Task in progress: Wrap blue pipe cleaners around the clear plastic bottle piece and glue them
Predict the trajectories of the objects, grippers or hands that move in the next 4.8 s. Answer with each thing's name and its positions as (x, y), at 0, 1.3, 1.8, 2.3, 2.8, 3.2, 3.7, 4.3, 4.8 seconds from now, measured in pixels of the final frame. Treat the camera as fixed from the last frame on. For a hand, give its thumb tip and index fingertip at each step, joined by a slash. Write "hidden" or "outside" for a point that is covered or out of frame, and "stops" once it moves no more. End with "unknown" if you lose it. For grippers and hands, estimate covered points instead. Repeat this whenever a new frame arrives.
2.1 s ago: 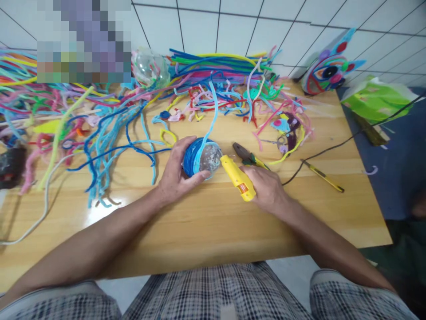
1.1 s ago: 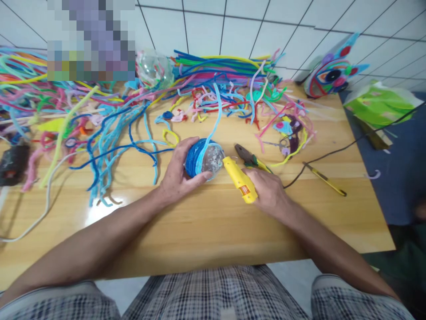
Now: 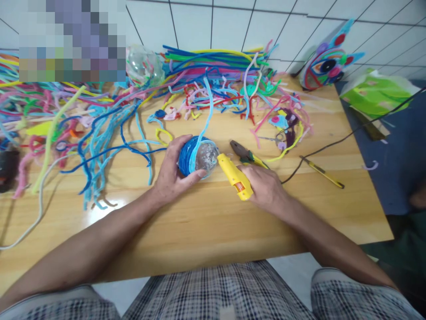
yellow hot glue gun: (234, 177) (234, 176) (262, 162) (244, 170) (239, 174) (239, 174) (239, 174) (242, 173) (241, 170)
right hand: (239, 180)/(234, 174) (240, 179)/(234, 173) (250, 170)/(250, 162) (243, 175)/(240, 168) (242, 176)/(237, 172) (243, 177)/(236, 173) (243, 178)/(235, 173) (246, 176)/(238, 170) (245, 175)/(238, 170)

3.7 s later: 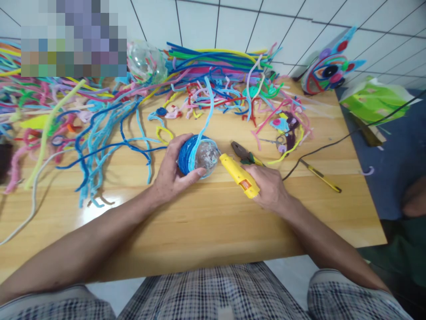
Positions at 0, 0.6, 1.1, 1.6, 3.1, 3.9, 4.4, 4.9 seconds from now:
yellow hot glue gun: (239, 175) (243, 174) (241, 172) (244, 170) (243, 171) (243, 170) (304, 144) (340, 129)

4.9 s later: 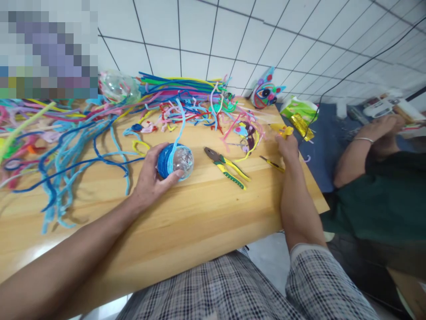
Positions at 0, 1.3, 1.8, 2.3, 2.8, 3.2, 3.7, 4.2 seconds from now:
yellow and black utility knife: (272, 163) (233, 167) (206, 173) (206, 173) (208, 169) (205, 172) (203, 166) (204, 166)
right hand: (277, 134)/(278, 131) (233, 163)/(238, 162) (199, 162)/(204, 163) (199, 164)/(204, 168) (206, 163)/(209, 166) (201, 163)/(205, 165) (203, 168)/(205, 165) (199, 169)/(202, 166)

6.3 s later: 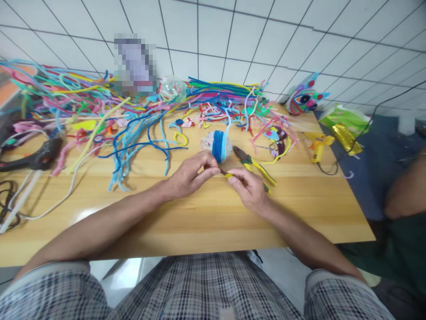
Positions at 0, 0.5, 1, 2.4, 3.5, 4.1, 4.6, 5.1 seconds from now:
clear plastic bottle piece wrapped in blue pipe cleaners: (217, 145) (217, 145) (217, 145) (217, 145) (209, 151) (211, 155) stops
yellow hot glue gun: (321, 145) (321, 145) (321, 145) (321, 145) (321, 145) (321, 145) (321, 145) (322, 125)
yellow and black utility knife: (230, 176) (249, 161) (313, 163) (311, 188) stops
left hand: (218, 171)/(214, 172) (201, 140)/(198, 142) (185, 130)/(185, 141) (214, 167)/(208, 184) (215, 164)/(202, 136) (214, 169)/(207, 139) (215, 168)/(206, 135) (215, 168)/(208, 138)
right hand: (227, 179)/(224, 176) (248, 162)/(245, 160) (311, 155)/(312, 153) (272, 172)/(271, 175) (232, 164)/(229, 155) (294, 142)/(298, 141) (309, 152)/(320, 152) (306, 134)/(309, 131)

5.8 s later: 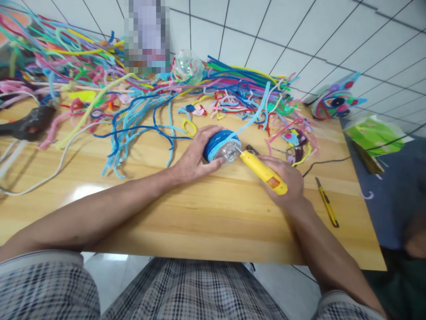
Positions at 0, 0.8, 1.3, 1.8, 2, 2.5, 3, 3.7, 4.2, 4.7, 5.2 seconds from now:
yellow hot glue gun: (264, 172) (252, 176) (251, 177) (252, 176) (255, 172) (254, 175) stops
left hand: (225, 162)/(224, 129) (229, 171)/(226, 128) stops

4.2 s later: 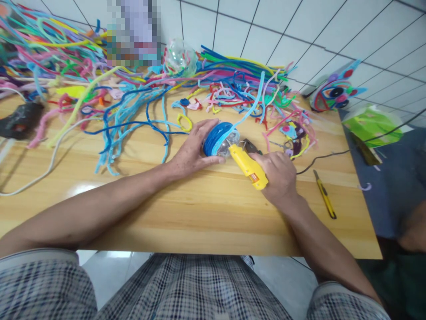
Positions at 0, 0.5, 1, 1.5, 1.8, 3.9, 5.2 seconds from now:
yellow hot glue gun: (248, 167) (246, 169) (246, 168) (248, 166) (247, 167) hidden (329, 141)
left hand: (223, 165)/(220, 121) (223, 166)/(220, 120) (222, 165)/(219, 121) (222, 165)/(219, 120) (222, 165)/(220, 121) (222, 158)/(220, 121) (219, 149)/(223, 123)

